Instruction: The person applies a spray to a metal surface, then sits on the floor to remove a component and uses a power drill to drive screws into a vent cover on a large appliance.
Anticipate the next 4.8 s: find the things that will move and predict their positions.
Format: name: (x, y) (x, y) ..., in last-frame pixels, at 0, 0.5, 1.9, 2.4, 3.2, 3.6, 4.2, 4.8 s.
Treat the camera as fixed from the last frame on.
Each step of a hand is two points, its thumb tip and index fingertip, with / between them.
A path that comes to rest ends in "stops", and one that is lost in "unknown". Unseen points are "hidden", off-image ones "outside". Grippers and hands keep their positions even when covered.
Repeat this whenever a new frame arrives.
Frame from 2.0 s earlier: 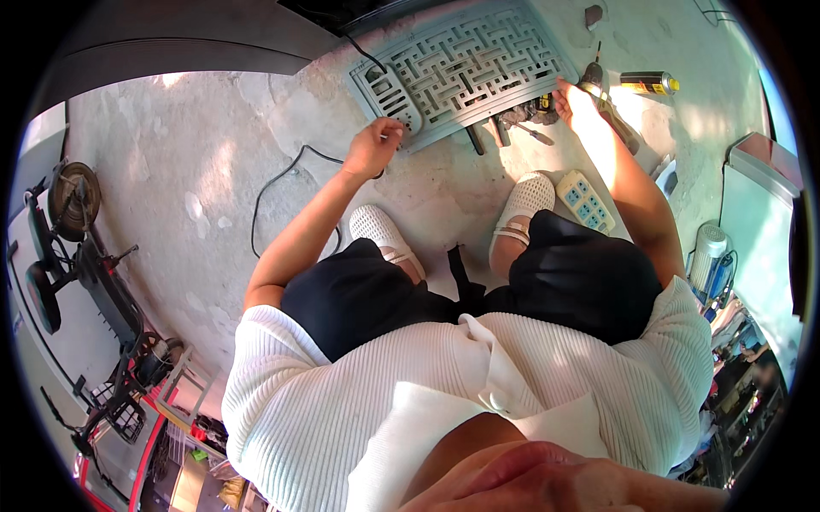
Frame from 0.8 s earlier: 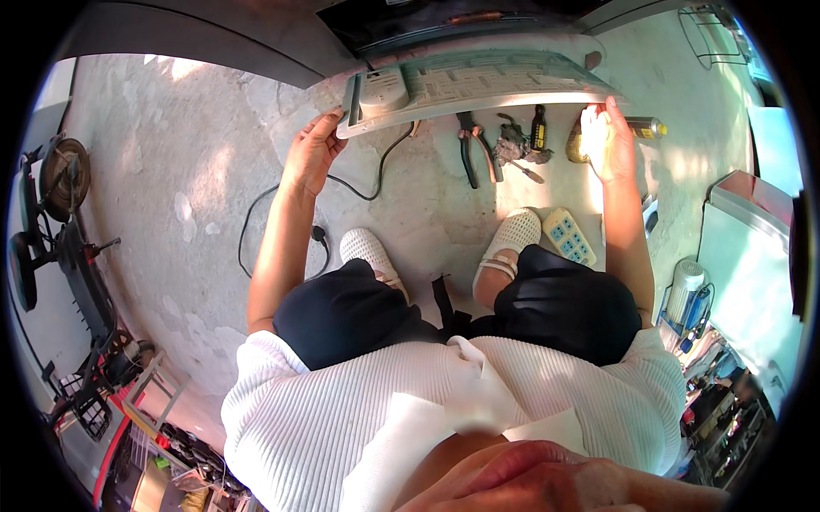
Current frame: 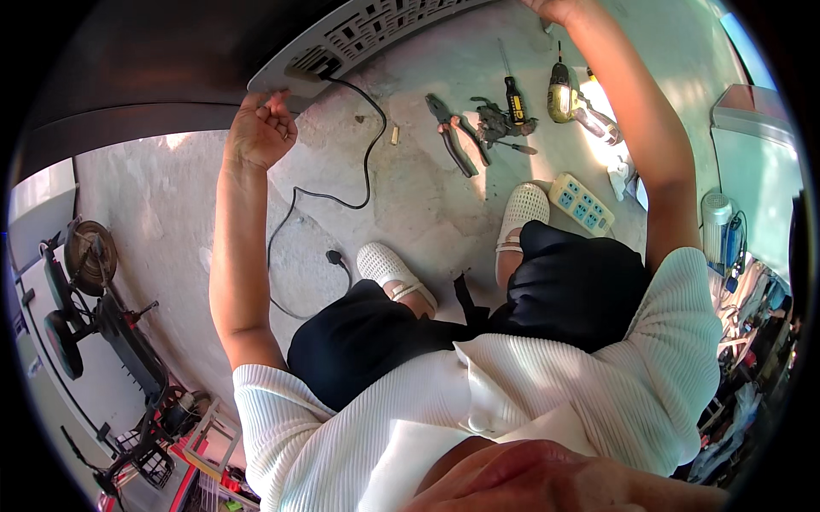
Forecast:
grey perforated vent cover: (382, 23) (379, 16) (377, 22) (381, 8) (384, 11) (368, 19) (372, 21) (364, 27)
left hand: (264, 87)/(285, 92) (261, 91)/(282, 96) (268, 95)/(275, 97) (271, 64)/(264, 52) stops
right hand: outside outside outside outside (377, 47)/(376, 53) (397, 34)/(395, 40) (391, 34)/(390, 36) (393, 32)/(391, 33)

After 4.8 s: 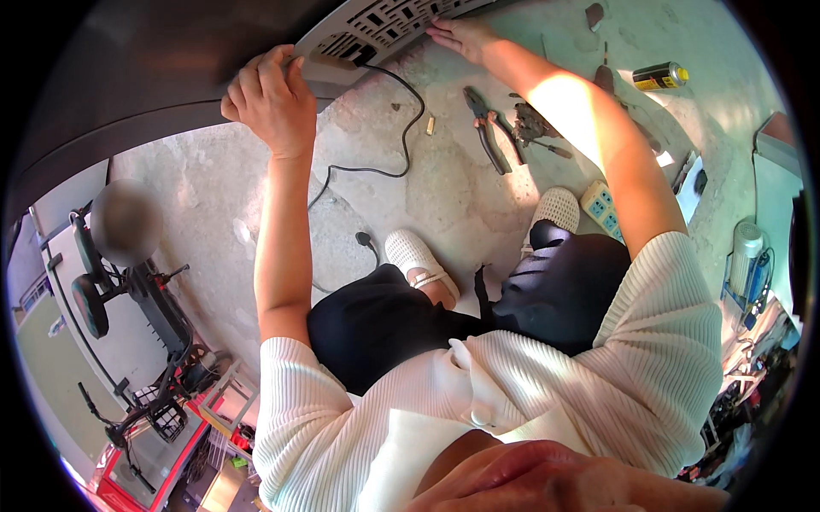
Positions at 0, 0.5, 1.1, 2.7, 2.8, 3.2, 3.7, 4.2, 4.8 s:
grey perforated vent cover: (400, 15) (420, 6) (426, 8) (416, 17) (416, 18) (404, 22) (406, 21) (397, 25) (400, 17)
right hand: (432, 18)/(430, 19) (376, 58)/(380, 58) (370, 56)/(374, 53) (371, 52)/(376, 48) (371, 52)/(376, 48) (371, 52)/(377, 48) (374, 48)/(374, 48) (373, 55)/(377, 53) (367, 58)/(379, 62)

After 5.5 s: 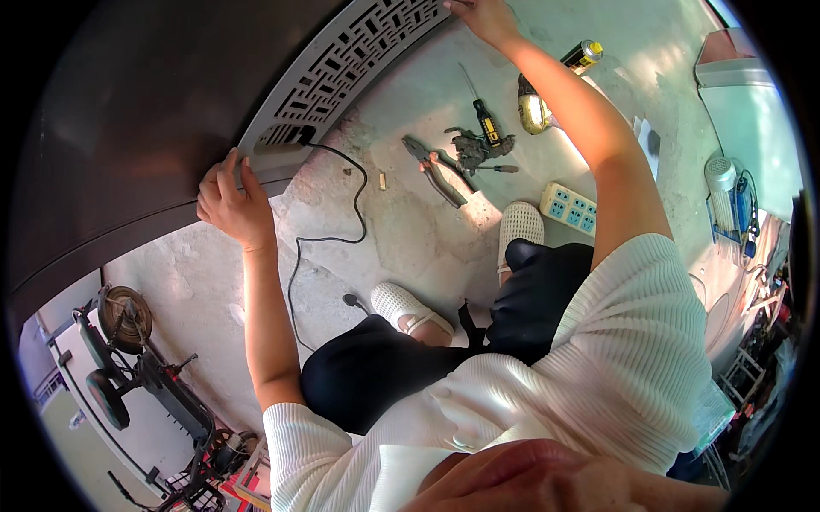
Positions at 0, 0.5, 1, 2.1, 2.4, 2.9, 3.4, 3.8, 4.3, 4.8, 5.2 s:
grey perforated vent cover: (340, 67) (344, 66) (340, 70) (343, 65) (324, 84) (337, 78) (335, 78) (338, 79) (348, 75) (352, 80) (356, 71)
left hand: (246, 159)/(234, 152) (253, 156)/(230, 153) (254, 154)/(232, 153) (244, 166)/(240, 146) (247, 165)/(237, 149) (313, 136)/(320, 145) (304, 135)/(317, 138) (305, 133)/(310, 136) (313, 132)/(317, 134) (319, 128)/(322, 125) (330, 124)/(331, 127)
right hand: (452, 1)/outside (448, 6)/outside (444, 5)/outside outside (391, 15)/outside (380, 13)/outside (380, 8)/outside (382, 3)/outside (391, 4)/outside (416, 11)/(414, 2) outside

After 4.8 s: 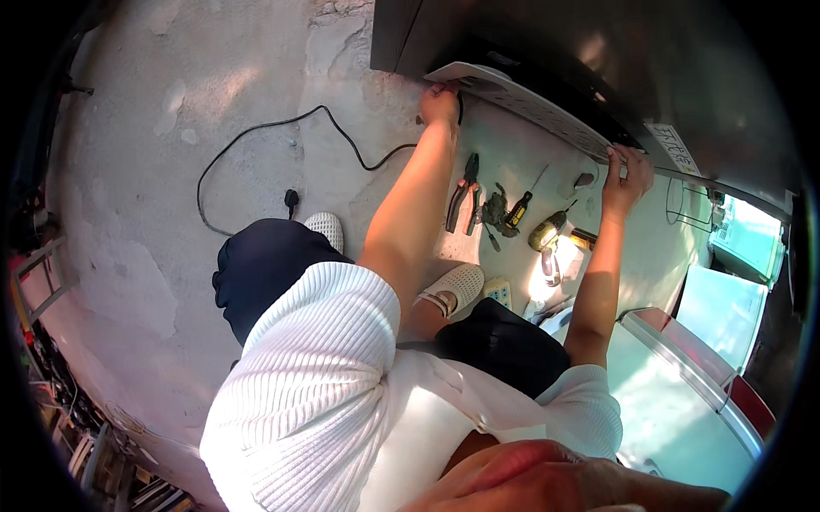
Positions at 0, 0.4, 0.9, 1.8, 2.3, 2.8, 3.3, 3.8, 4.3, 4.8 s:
grey perforated vent cover: (528, 105) (513, 91) (509, 89) (519, 83) (574, 112) (564, 113) (546, 98) (544, 100) (544, 99) (534, 102)
left hand: (455, 80)/(454, 80) (463, 89)/(455, 88) (466, 88)/(454, 87) (456, 85)/(455, 94) (450, 78)/(452, 87) (416, 57)/(409, 62) (411, 54)/(402, 59) (413, 60)/(400, 68) (425, 60)/(415, 68) (432, 64)/(419, 70)
right hand: (610, 150)/(616, 147) (620, 153)/(625, 153) (619, 158)/(627, 159) (621, 132)/(619, 139) (608, 119)/(590, 126) (585, 120)/(582, 128) (562, 129)/(555, 127) (558, 129)/(548, 132) (561, 131)/(550, 134) (561, 133)/(555, 126)

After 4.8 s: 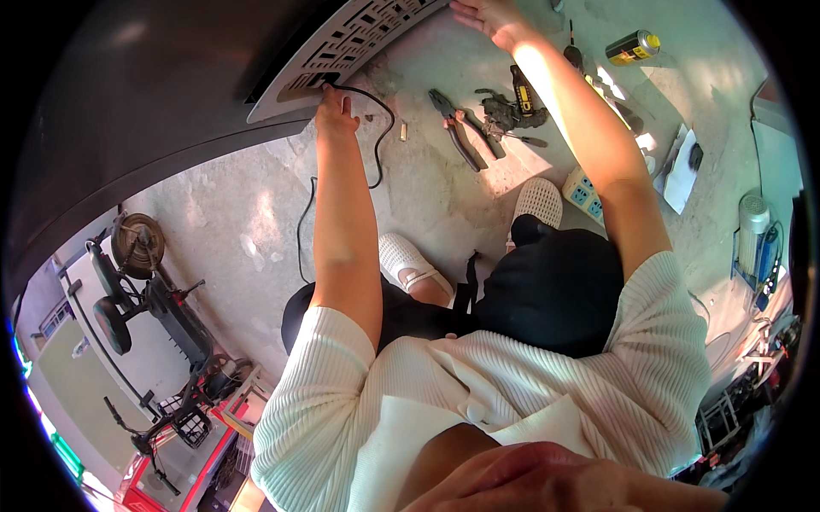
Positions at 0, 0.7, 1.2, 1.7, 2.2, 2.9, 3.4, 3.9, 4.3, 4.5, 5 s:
green cordless drill: (583, 74) (583, 74) (583, 74) (583, 74) (583, 74) (575, 86) (573, 80) (590, 86) (571, 140) (584, 145) (569, 141)
black and yellow screwdriver: (523, 77) (523, 77) (523, 77) (523, 77) (517, 80) (521, 78) (509, 93) stops
small screw: hidden hidden hidden hidden hidden hidden hidden hidden hidden (480, 63) (475, 27)
left hand: (322, 81)/(331, 87) (378, 66)/(368, 74) (510, 103)/(509, 92) (511, 103)/(510, 96) (512, 97)/(509, 90) (513, 72)/(515, 81) (518, 123)/(513, 117) (515, 124)/(513, 117) (511, 86)/(510, 89) (479, 44)/(489, 51) (465, 28)/(476, 31)
right hand: outside (518, 21)/(520, 23) (530, 93)/(542, 75) (540, 154)/(541, 141) (599, 108)/(601, 86) (593, 109)/(592, 102) (596, 106)/(596, 79) (576, 114)/(591, 87) (566, 176)/(578, 135) (570, 184)/(587, 146) (551, 172)/(554, 141)

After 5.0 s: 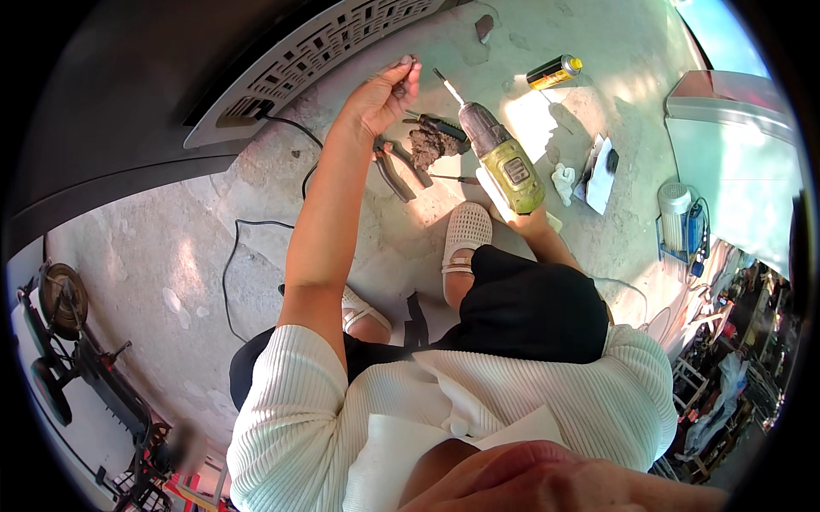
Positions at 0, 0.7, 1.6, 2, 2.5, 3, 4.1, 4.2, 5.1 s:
green cordless drill: (504, 161) (506, 147) (452, 109) (430, 101) (396, 109) (382, 112) (366, 95) (367, 95) (382, 83)
small screw: (414, 59) (422, 65) (343, 22) (323, 20) (319, 17) (321, 9) (313, 6) stops
left hand: (405, 60)/(414, 63) (411, 63)/(419, 67) (298, 25)/(332, 40) (279, 28)/(307, 38) (279, 20)/(303, 29) (231, 114)/(224, 122) (265, 113)/(232, 133) stops
right hand: (487, 193)/(489, 164) (479, 171)/(478, 157) (425, 140)/(428, 128) (406, 136)/(408, 118) (381, 134)/(381, 114) (356, 131)/(365, 123) (370, 123)/(377, 116) (369, 125)/(376, 117) (370, 113)/(375, 105)

